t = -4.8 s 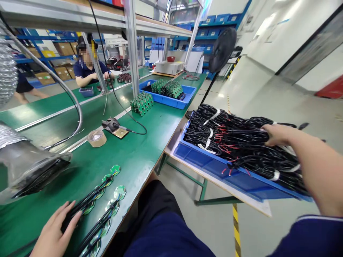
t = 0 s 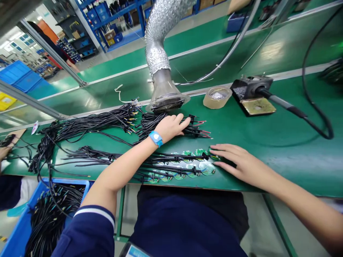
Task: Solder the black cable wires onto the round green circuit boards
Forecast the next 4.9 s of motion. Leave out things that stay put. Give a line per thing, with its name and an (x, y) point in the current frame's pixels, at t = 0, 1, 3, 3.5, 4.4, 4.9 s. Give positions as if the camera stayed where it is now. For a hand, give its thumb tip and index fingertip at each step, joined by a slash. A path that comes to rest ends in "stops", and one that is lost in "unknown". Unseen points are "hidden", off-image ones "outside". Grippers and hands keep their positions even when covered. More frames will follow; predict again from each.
soldering iron: (276, 100) (276, 100) (243, 162) (215, 163) (242, 168) (247, 174)
strip of round green circuit boards with cables: (180, 173) (178, 178) (184, 188) stops
left hand: (182, 133)/(190, 122) (173, 202)/(177, 189) (164, 151)/(165, 153) (156, 150)/(162, 153) (179, 133)/(186, 131) (152, 132)/(160, 128)
right hand: (217, 164)/(209, 155) (212, 165)/(205, 156) (233, 166)/(240, 164) (201, 160)/(203, 159) (246, 167)/(249, 169) (244, 171)/(245, 169)

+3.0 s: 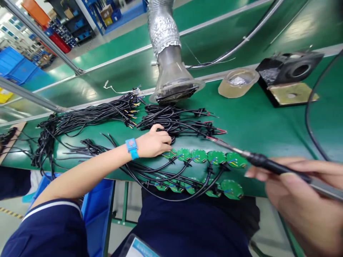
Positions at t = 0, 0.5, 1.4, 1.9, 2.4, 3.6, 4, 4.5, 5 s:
soldering iron: (276, 168) (229, 162) (275, 169) (290, 178) (226, 159) (217, 158) (214, 159) stops
black cable with red lead: hidden hidden (164, 139) (164, 139) (154, 142) (157, 142) stops
left hand: (170, 148)/(171, 150) (161, 147)/(167, 149) (189, 128)/(198, 126) (158, 128)/(167, 124) (174, 151)/(168, 151) (175, 150)/(169, 152) (175, 150)/(169, 152) (171, 149)/(169, 152) (171, 148)/(169, 152)
right hand: (262, 172)/(274, 170) (216, 161)/(219, 160) (284, 177)/(286, 177) (278, 179)/(280, 178) (214, 159)/(215, 156) (214, 161)/(216, 158) (208, 162)/(209, 158) stops

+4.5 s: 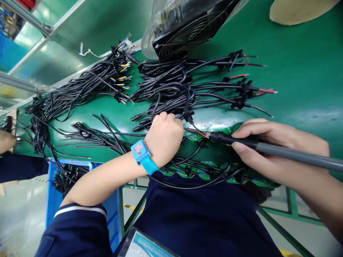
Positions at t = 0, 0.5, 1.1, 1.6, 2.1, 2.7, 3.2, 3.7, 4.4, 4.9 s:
soldering iron: (252, 145) (251, 145) (250, 146) (252, 143) (259, 142) (247, 145) (267, 145) (295, 142) (329, 146) (314, 148)
left hand: (177, 127)/(174, 131) (176, 126)/(174, 131) (176, 127)/(174, 131) (176, 127)/(174, 130) (177, 126)/(174, 130) (178, 125)/(176, 130) (176, 125)/(175, 129) (176, 127)/(182, 113) (209, 134)/(208, 130) (201, 131)/(195, 135)
right hand: (234, 141)/(234, 137) (234, 142)/(233, 136) (232, 143)/(232, 137) (234, 142)/(236, 135) (245, 141)/(249, 138) (230, 146)/(231, 137) (257, 146)/(267, 141) (302, 145)/(304, 138) (303, 145)/(316, 140) (288, 146)/(294, 143)

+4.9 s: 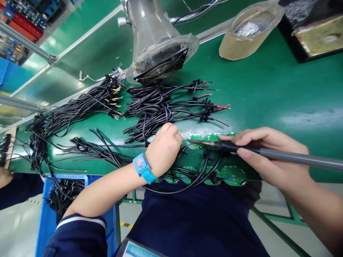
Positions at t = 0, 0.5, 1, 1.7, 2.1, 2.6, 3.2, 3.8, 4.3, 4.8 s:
soldering iron: (252, 151) (243, 152) (249, 151) (242, 150) (255, 151) outside outside (284, 154) (278, 155) (287, 153)
black cable with red lead: hidden hidden hidden hidden hidden hidden (187, 110) (169, 120) stops
left hand: (181, 140)/(178, 144) (179, 139)/(178, 143) (180, 139)/(178, 143) (182, 139)/(180, 145) (180, 138)/(180, 144) (180, 138)/(177, 143) (220, 125)/(213, 127) (197, 137)/(191, 141) stops
right hand: (237, 150)/(240, 147) (231, 151)/(231, 147) (235, 149)/(238, 145) (229, 150)/(231, 144) (240, 148)/(246, 145) outside (322, 150)/outside (259, 149)/(262, 147) (261, 152)/(263, 148) (273, 149)/(274, 145)

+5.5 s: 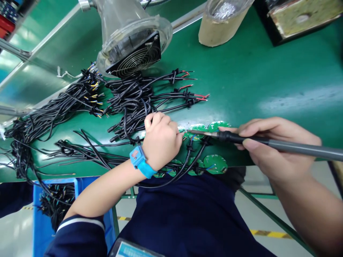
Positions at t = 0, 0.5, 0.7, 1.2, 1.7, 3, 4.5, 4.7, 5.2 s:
soldering iron: (257, 142) (254, 145) (259, 145) (305, 134) (324, 136) (326, 140) (310, 151) (308, 151) (302, 154)
black cable with red lead: hidden hidden hidden hidden (170, 97) (166, 121) stops
left hand: (181, 133)/(175, 136) (182, 133)/(175, 138) (182, 133)/(175, 138) (182, 134)/(174, 135) (198, 94)/(194, 98) (205, 135)/(197, 137) (207, 132)/(200, 134) (207, 132)/(200, 135) (204, 131)/(200, 135)
right hand: (241, 140)/(242, 136) (238, 143)/(241, 139) (244, 141)/(247, 137) (288, 133)/(297, 123) (292, 126)/(300, 119) (302, 133)/(311, 136) (280, 143)/(285, 143) (276, 144)/(284, 145) (268, 146)/(277, 147)

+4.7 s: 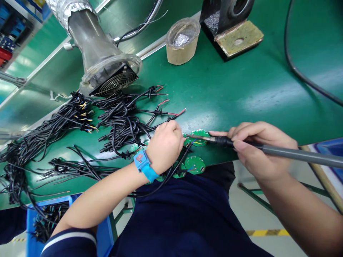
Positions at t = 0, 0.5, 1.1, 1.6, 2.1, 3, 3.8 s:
soldering iron: (252, 146) (249, 149) (268, 142) (298, 137) (320, 135) hidden (298, 147)
black cable with red lead: hidden hidden hidden (146, 114) (145, 102) (158, 129) (160, 130)
left hand: (184, 137)/(179, 140) (181, 137)/(179, 141) (179, 136)/(177, 141) (176, 114)/(173, 116) (144, 109)/(148, 110) (199, 133)/(194, 136) (201, 132)/(195, 136)
right hand: (232, 143)/(236, 143) (227, 145)/(232, 145) (252, 136)/(258, 137) (276, 121)/(274, 124) (289, 123)/(281, 125) unknown

